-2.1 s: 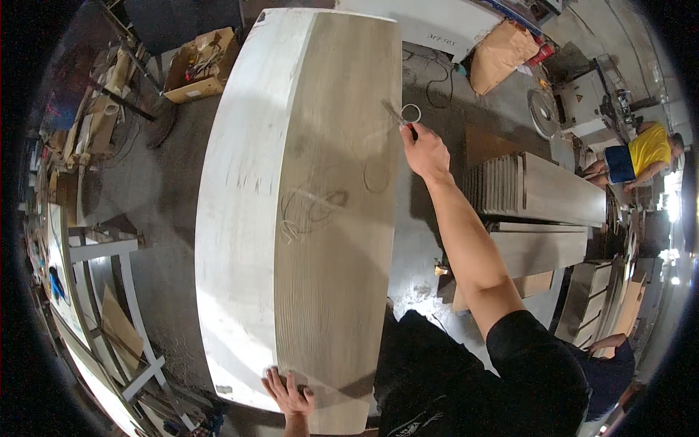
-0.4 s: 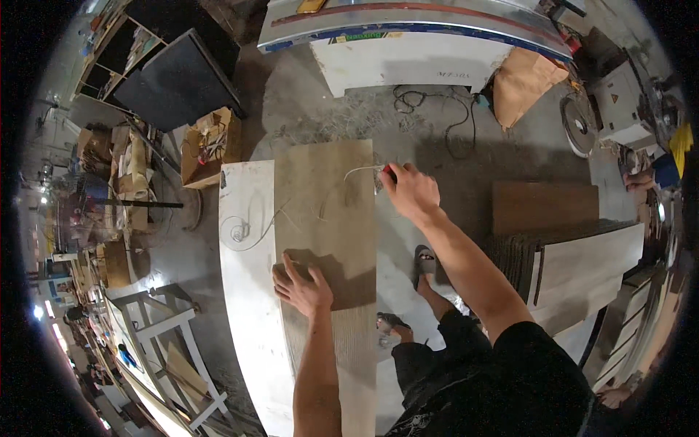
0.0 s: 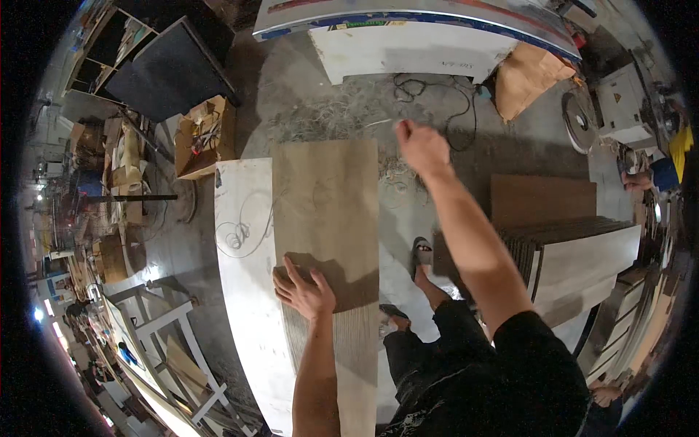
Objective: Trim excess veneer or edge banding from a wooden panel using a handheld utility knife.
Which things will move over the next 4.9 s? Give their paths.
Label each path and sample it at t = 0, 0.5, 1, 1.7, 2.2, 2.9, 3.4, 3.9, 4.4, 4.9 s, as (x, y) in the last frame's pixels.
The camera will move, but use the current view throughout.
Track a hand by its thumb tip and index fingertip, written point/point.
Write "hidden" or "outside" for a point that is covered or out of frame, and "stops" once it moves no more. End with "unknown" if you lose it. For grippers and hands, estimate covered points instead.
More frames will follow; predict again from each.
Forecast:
red and black utility knife: (404, 128) (384, 181) (360, 242) (453, 187) (416, 149) (392, 141) (383, 150) (404, 295) (392, 341) (394, 391)
left hand: (314, 270)/(285, 257) (314, 273)/(285, 261) (308, 271)/(282, 260) (305, 271)/(280, 261) (306, 270)/(280, 260) (307, 273)/(281, 262) (306, 271)/(280, 259) (309, 262)/(281, 251) (339, 364)/(328, 350) (344, 420)/(335, 411)
right hand: (397, 128)/(407, 130) (435, 289)/(439, 282) (354, 259)/(362, 241) (450, 186)/(450, 184) (375, 157)/(388, 160) (374, 134)/(376, 139) (382, 151)/(374, 138) (390, 308)/(379, 301) (391, 340)/(381, 337) (382, 395)/(373, 394)

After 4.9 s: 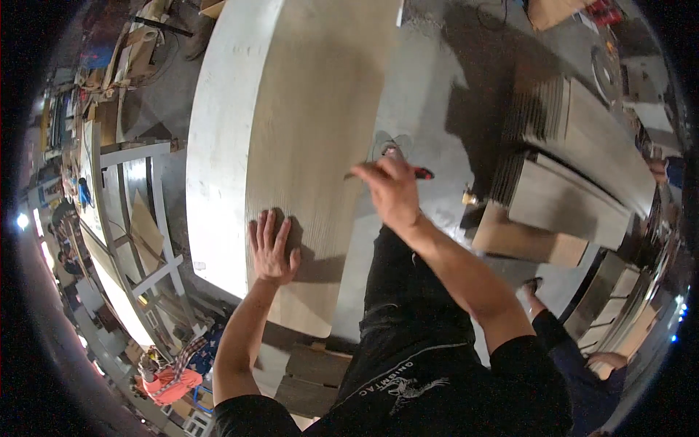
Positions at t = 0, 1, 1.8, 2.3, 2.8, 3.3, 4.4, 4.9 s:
red and black utility knife: (393, 172) (355, 326) (357, 322) (336, 337) (228, 307) (281, 322) (286, 368) (339, 385)
long wood-grain panel: (313, 109) (313, 109) (313, 109) (308, 129) (316, 150) (308, 153) stops
left hand: (294, 248)/(285, 218) (295, 236)/(288, 209) (295, 244)/(290, 219) (310, 263)/(323, 248) (314, 266)/(326, 248) (293, 284)/(312, 280) (334, 291)/(346, 278) (345, 277)/(354, 254)
right hand: (371, 181)/(358, 168) (337, 332)/(326, 326) (332, 326)/(323, 318) (327, 334)/(327, 328) (225, 298)/(224, 289) (271, 309)/(275, 306) (299, 371)/(294, 364) (349, 388)/(347, 376)

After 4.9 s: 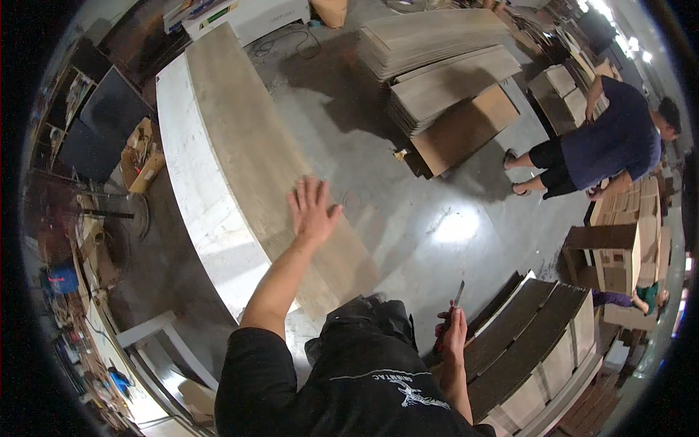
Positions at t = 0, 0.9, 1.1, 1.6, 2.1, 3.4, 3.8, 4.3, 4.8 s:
red and black utility knife: (449, 319) (341, 182) (343, 186) (384, 223) (372, 196) hidden (443, 299) (506, 361) (532, 381)
long wood-grain panel: (255, 158) (255, 158) (255, 158) (255, 158) (263, 157) (381, 256) (457, 323) (514, 353) (541, 374)
left hand: (343, 212)/(331, 190) (303, 234)/(284, 219) (301, 234)/(283, 220) (323, 229)/(327, 230) (337, 300)/(341, 295) (510, 316)/(501, 305) (577, 250)/(567, 253) (589, 228)/(581, 227) (598, 276)/(590, 275)
right hand: (457, 308)/(446, 306) (338, 183)/(337, 176) (334, 162)/(327, 177) (367, 204)/(365, 225) (350, 193)/(348, 188) (337, 206)/(342, 213) (434, 331)/(432, 324) (511, 371)/(505, 369) (538, 384)/(533, 384)

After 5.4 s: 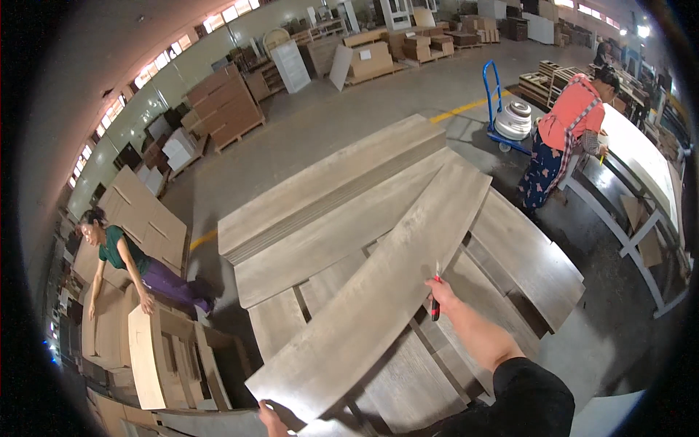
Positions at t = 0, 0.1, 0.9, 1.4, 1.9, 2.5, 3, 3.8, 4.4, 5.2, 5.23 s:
red and black utility knife: (436, 293) (435, 285) (434, 237) (432, 226) (428, 229) (418, 232) (440, 363) (461, 402) (584, 419) hidden hidden
long wood-grain panel: (388, 286) (385, 281) (329, 245) (325, 239) (323, 241) (351, 226) stops
left hand: (260, 399)/(269, 401) (256, 386)/(263, 389) (270, 325)/(246, 314) (263, 305)/(241, 294) (256, 302)/(241, 299) (364, 327)/(349, 313) (404, 347)/(392, 333) (448, 379)/(448, 387) (547, 413)/(535, 423) unknown
right hand: (424, 282)/(426, 281) (422, 271)/(424, 269) (422, 228)/(427, 228) (419, 217)/(426, 219) (416, 220)/(425, 222) (408, 228)/(413, 228) (433, 350)/(431, 348) (463, 405)/(456, 406) (590, 417)/(579, 416) unknown

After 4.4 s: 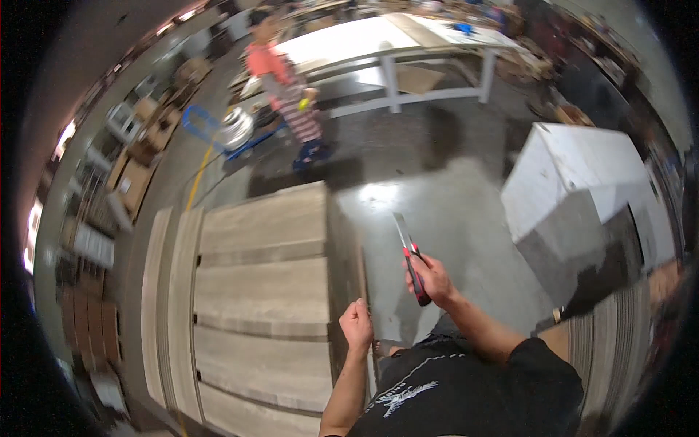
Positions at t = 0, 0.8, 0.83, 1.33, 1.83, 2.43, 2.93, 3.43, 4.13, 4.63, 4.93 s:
red and black utility knife: (414, 263) (566, 250) (571, 251) (607, 271) (619, 260) (579, 244) (592, 238) (596, 241) (644, 299) (625, 338) (624, 321)
left hand: (362, 297)/(369, 310) (569, 226)/(561, 230) (575, 228)/(566, 230) (586, 243)/(587, 247) (602, 258)/(599, 263) (572, 259)/(567, 256) (588, 245)/(584, 242) (592, 242)/(589, 240) (643, 292)/(639, 295) (640, 293)/(639, 291) (643, 297)/(641, 294)
right hand: (414, 257)/(405, 267) (573, 247)/(558, 249) (579, 250)/(565, 250) (610, 269)/(605, 265) (627, 265)/(627, 274) unknown

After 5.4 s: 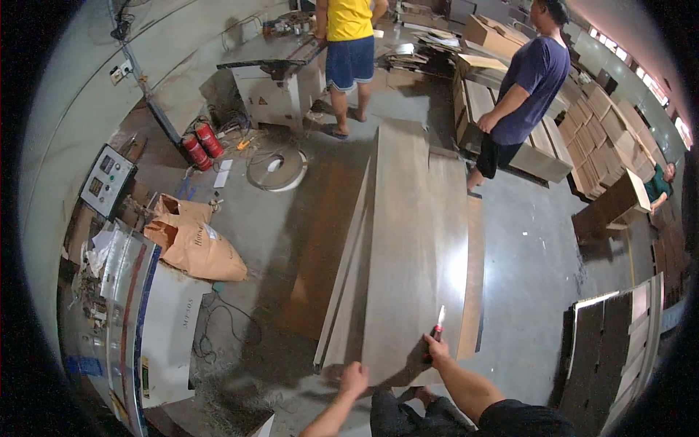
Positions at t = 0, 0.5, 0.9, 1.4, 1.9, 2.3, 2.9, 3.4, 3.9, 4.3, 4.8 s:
red and black utility knife: (436, 336) (467, 334) (451, 378) (465, 377) (467, 399) (468, 413) outside outside outside outside outside
long wood-grain panel: (402, 246) (424, 236) (420, 276) (439, 341) (459, 367) outside hidden hidden hidden hidden hidden
left hand: (367, 366)/(362, 367) (437, 378)/(416, 362) (452, 405)/(427, 387) outside outside outside unknown
right hand: (425, 334)/(427, 336) (457, 346)/(463, 348) (448, 387)/(453, 378) (460, 381)/(453, 379) (450, 346)/(439, 355) (455, 414)/(448, 419) outside outside outside outside outside

